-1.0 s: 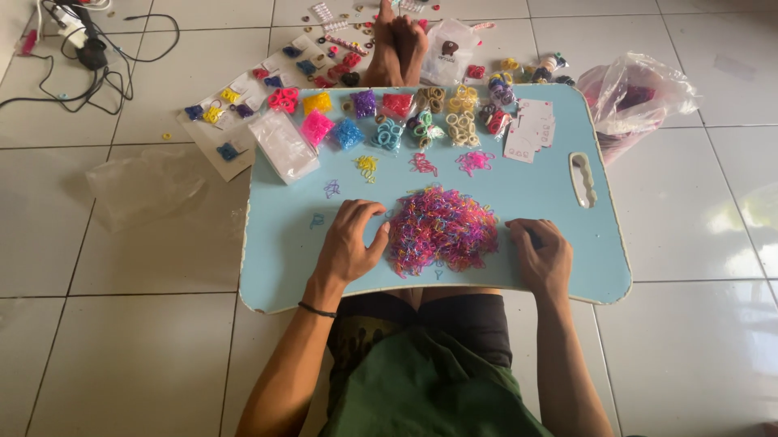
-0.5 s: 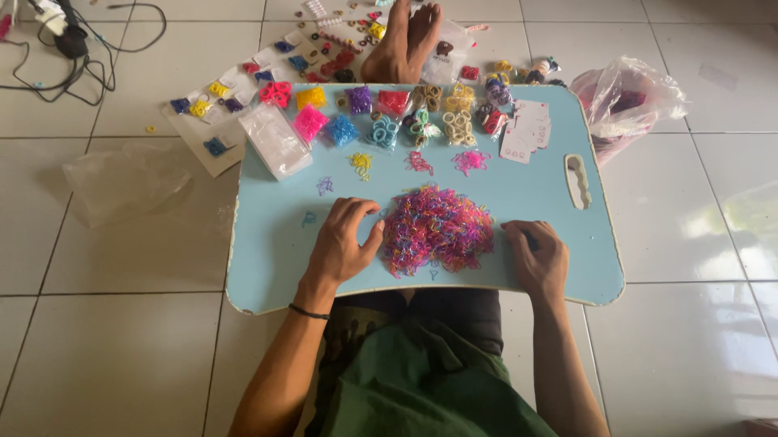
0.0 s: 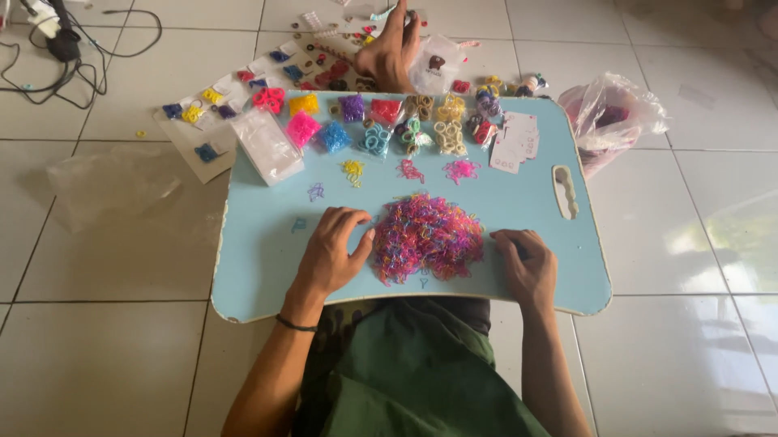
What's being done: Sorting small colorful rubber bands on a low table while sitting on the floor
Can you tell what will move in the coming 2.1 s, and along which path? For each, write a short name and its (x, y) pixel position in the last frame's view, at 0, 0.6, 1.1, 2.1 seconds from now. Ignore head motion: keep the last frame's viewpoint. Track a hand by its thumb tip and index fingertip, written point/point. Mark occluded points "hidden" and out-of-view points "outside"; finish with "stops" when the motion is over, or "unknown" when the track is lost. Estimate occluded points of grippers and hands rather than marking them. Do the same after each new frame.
left hand: (370, 233)/(369, 220) (373, 235)/(372, 224) (378, 243)/(384, 224) (415, 184)/(396, 202)
right hand: (501, 234)/(495, 234) (500, 241)/(491, 240) (473, 150)/(474, 154) (459, 163)/(478, 189)

